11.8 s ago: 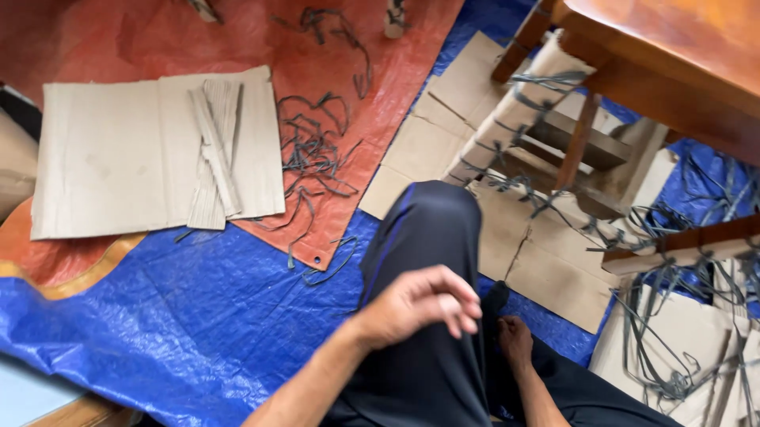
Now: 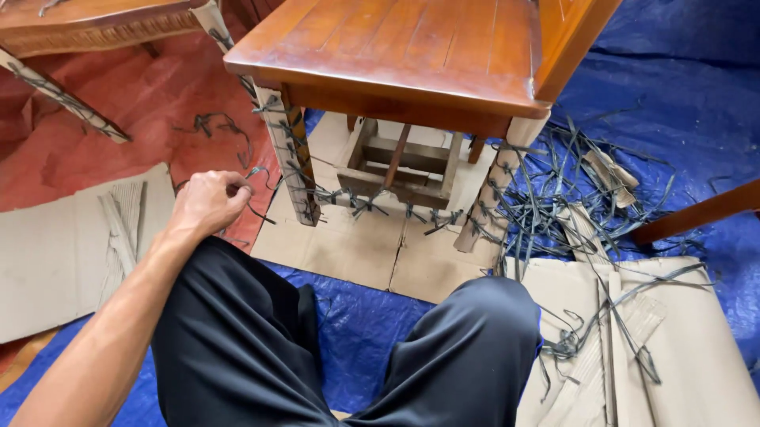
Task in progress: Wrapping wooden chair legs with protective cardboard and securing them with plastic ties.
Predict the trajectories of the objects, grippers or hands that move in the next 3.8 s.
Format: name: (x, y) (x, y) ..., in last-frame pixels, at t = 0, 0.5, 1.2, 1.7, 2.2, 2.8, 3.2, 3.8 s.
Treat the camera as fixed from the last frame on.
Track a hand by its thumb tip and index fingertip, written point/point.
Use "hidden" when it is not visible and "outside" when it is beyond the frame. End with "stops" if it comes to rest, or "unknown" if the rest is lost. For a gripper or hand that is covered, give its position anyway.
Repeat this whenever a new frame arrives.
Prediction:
short dark plastic tie strip: (249, 185) (268, 193) (347, 240) (361, 236) (399, 242) (441, 229) (462, 150) (456, 144)
left hand: (247, 187)/(247, 186) (268, 189)/(271, 188) (379, 234)/(376, 235) (367, 257)/(364, 243) (393, 253)/(397, 252) (345, 186)/(345, 181) (290, 154)/(248, 159) (226, 116)/(212, 155)

